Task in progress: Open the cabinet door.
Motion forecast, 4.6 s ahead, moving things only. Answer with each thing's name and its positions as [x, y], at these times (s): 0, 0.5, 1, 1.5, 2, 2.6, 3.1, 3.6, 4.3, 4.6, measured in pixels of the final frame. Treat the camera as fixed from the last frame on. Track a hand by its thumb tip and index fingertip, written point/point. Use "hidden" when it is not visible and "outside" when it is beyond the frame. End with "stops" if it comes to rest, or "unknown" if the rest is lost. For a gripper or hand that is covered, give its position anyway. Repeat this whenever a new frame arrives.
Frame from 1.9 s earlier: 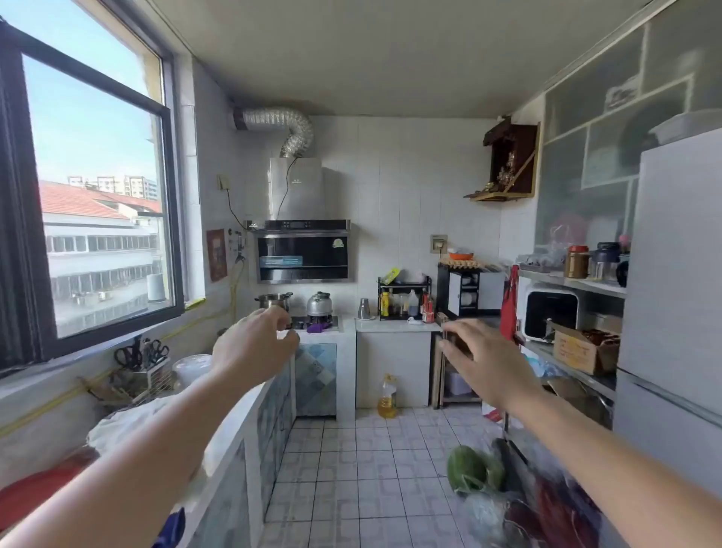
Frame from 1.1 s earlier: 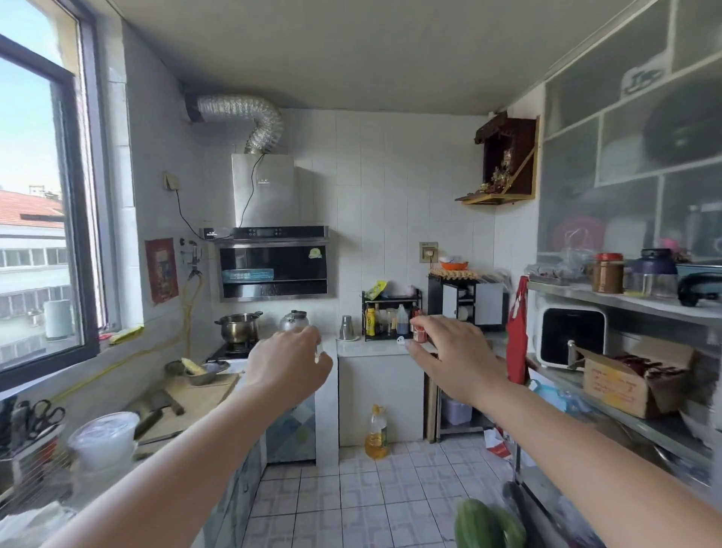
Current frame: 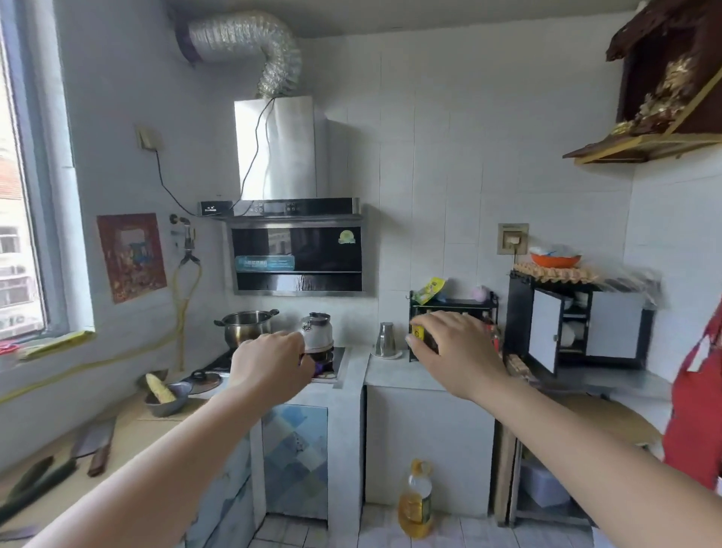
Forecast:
blue patterned cabinet door: [224, 486] [224, 486] [224, 486] [224, 486] [224, 486] [224, 486] [222, 478] [226, 480] [259, 468] [275, 463]
left hand: [307, 348]/[299, 351] [299, 303]/[294, 306] [295, 309]/[287, 315] [254, 355]/[245, 363] [220, 426]/[215, 442] [192, 496]/[180, 513] [197, 513]/[183, 520] [204, 525]/[198, 535] outside outside
right hand: [411, 333]/[412, 323] [352, 292]/[351, 287] [336, 296]/[330, 293] [292, 328]/[284, 328] [253, 392]/[247, 396] [214, 471]/[211, 476] [198, 505]/[193, 506] [219, 505]/[214, 507] [285, 491]/[281, 488] [304, 476]/[303, 473]

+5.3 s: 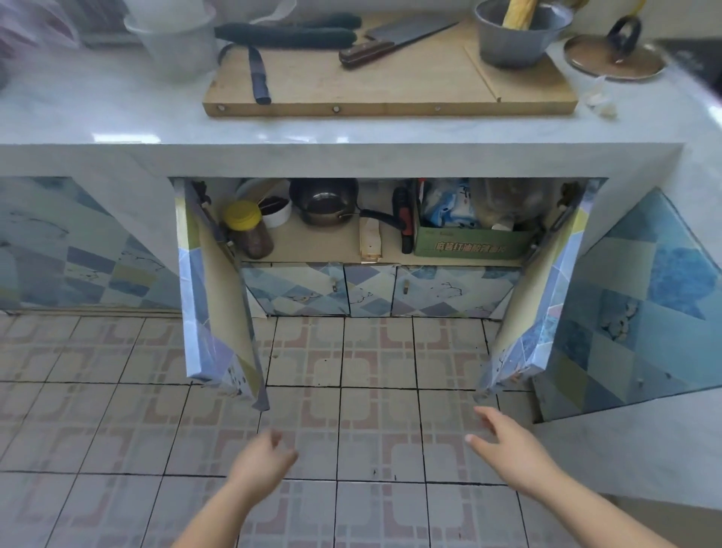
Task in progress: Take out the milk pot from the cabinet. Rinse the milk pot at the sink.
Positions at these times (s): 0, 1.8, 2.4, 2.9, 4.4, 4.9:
steel milk pot with black handle: [325, 200] [326, 203] [320, 217] [291, 221] hidden hidden
left hand: [295, 450]/[278, 435] [299, 201]/[299, 198] [292, 224]/[293, 218] [256, 240]/[256, 224] unknown
right hand: [466, 434]/[474, 406] [371, 216]/[380, 214] [379, 233]/[387, 231] [398, 258]/[407, 257] outside outside

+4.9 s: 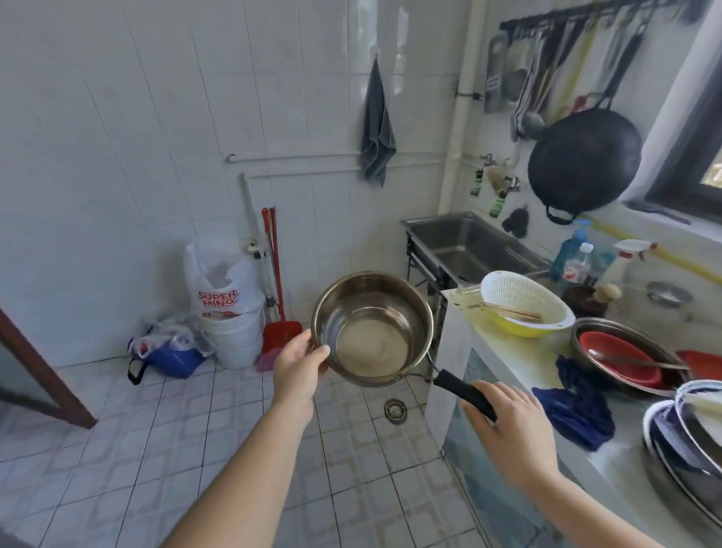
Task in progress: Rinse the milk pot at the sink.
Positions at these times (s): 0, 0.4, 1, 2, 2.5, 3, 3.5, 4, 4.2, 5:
steel milk pot with black handle: [372, 329] [362, 240] [384, 195] [450, 218] [465, 225] [474, 224] [478, 216] [477, 217] [475, 220] [465, 223]
left hand: [329, 348]/[314, 329] [331, 256]/[325, 245] [362, 201]/[360, 194] [441, 237]/[438, 236] [446, 240]/[446, 239] [449, 238]/[449, 235] [453, 231]/[454, 228] [452, 231]/[454, 230] [450, 232]/[451, 231] [440, 232]/[442, 230]
right hand: [464, 407]/[469, 394] [420, 283]/[426, 279] [413, 230]/[418, 227] [431, 239]/[437, 241] [448, 226]/[459, 225] [498, 170]/[519, 167] [510, 174]/[519, 172] [485, 198]/[493, 201] stops

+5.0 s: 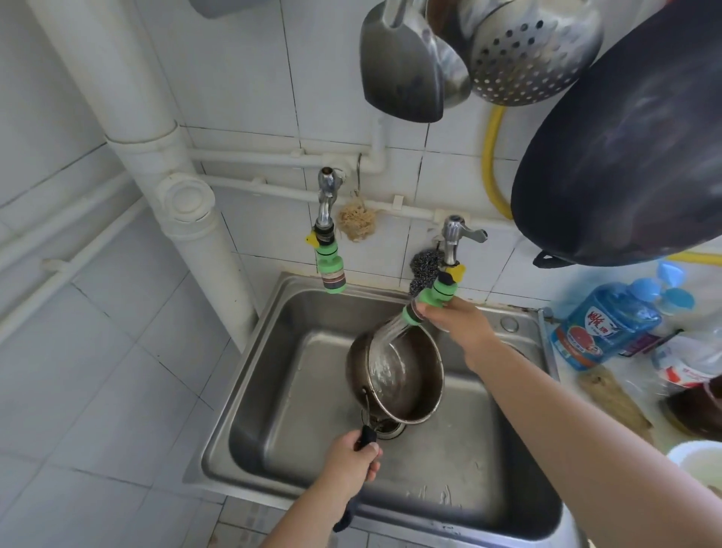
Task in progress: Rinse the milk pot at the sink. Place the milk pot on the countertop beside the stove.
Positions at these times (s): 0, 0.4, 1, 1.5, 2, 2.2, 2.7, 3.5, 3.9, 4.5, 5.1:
steel milk pot with black handle: [395, 374] [375, 357] [395, 372] [415, 401] [378, 380] [361, 369] [365, 372] [463, 431] outside hidden hidden
chrome tap lever: [468, 232] [468, 232] [468, 232] [468, 232] [468, 232] [468, 231] [454, 225] [454, 229] [454, 229] hidden hidden
green swivel tap nozzle: [431, 298] [448, 303] [444, 309] [437, 306] [445, 298] [445, 298] [445, 298] [445, 298] [445, 298] hidden hidden
left hand: [371, 449]/[379, 450] [337, 418]/[338, 408] [330, 405]/[342, 383] [341, 416]/[359, 388] [318, 420]/[327, 416] [309, 419]/[316, 420] [310, 418]/[316, 418] [376, 431]/[352, 451] [583, 494]/[562, 476] unknown
right hand: [416, 308]/[420, 301] [435, 315]/[449, 307] [434, 319]/[438, 306] [426, 319]/[428, 306] [433, 316]/[464, 267] [439, 268]/[489, 224] [423, 280]/[466, 224] [513, 421]/[521, 394] outside unknown

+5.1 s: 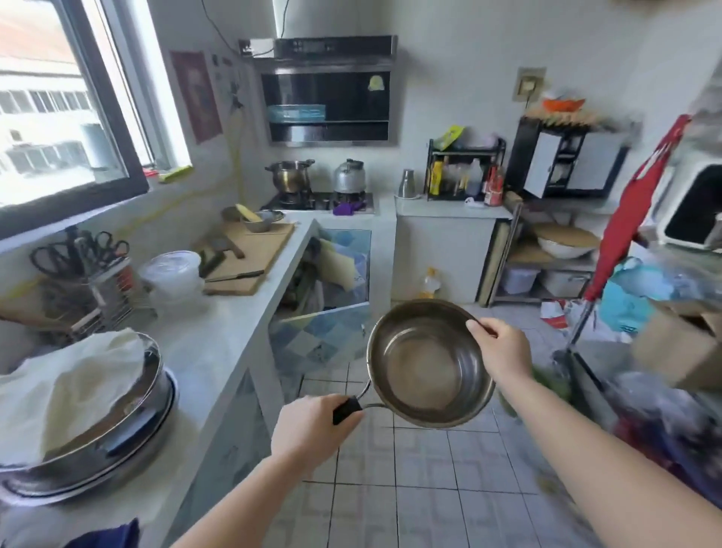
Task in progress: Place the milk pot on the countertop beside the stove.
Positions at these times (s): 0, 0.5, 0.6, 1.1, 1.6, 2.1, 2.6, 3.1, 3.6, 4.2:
steel milk pot with black handle: [430, 363] [449, 247] [454, 235] [469, 195] [445, 181] [426, 173] [420, 174] [416, 186] stops
left hand: [364, 409]/[348, 410] [412, 271]/[402, 274] [421, 259]/[411, 263] [449, 214]/[439, 220] [428, 193]/[419, 200] [410, 183]/[402, 188] [407, 180]/[401, 184] [403, 189]/[399, 191] stops
right hand: [470, 320]/[469, 323] [488, 246]/[487, 245] [489, 234]/[487, 232] [494, 195]/[491, 191] [464, 182]/[462, 177] [442, 175]/[440, 171] [434, 176]/[432, 175] [430, 188]/[429, 188] stops

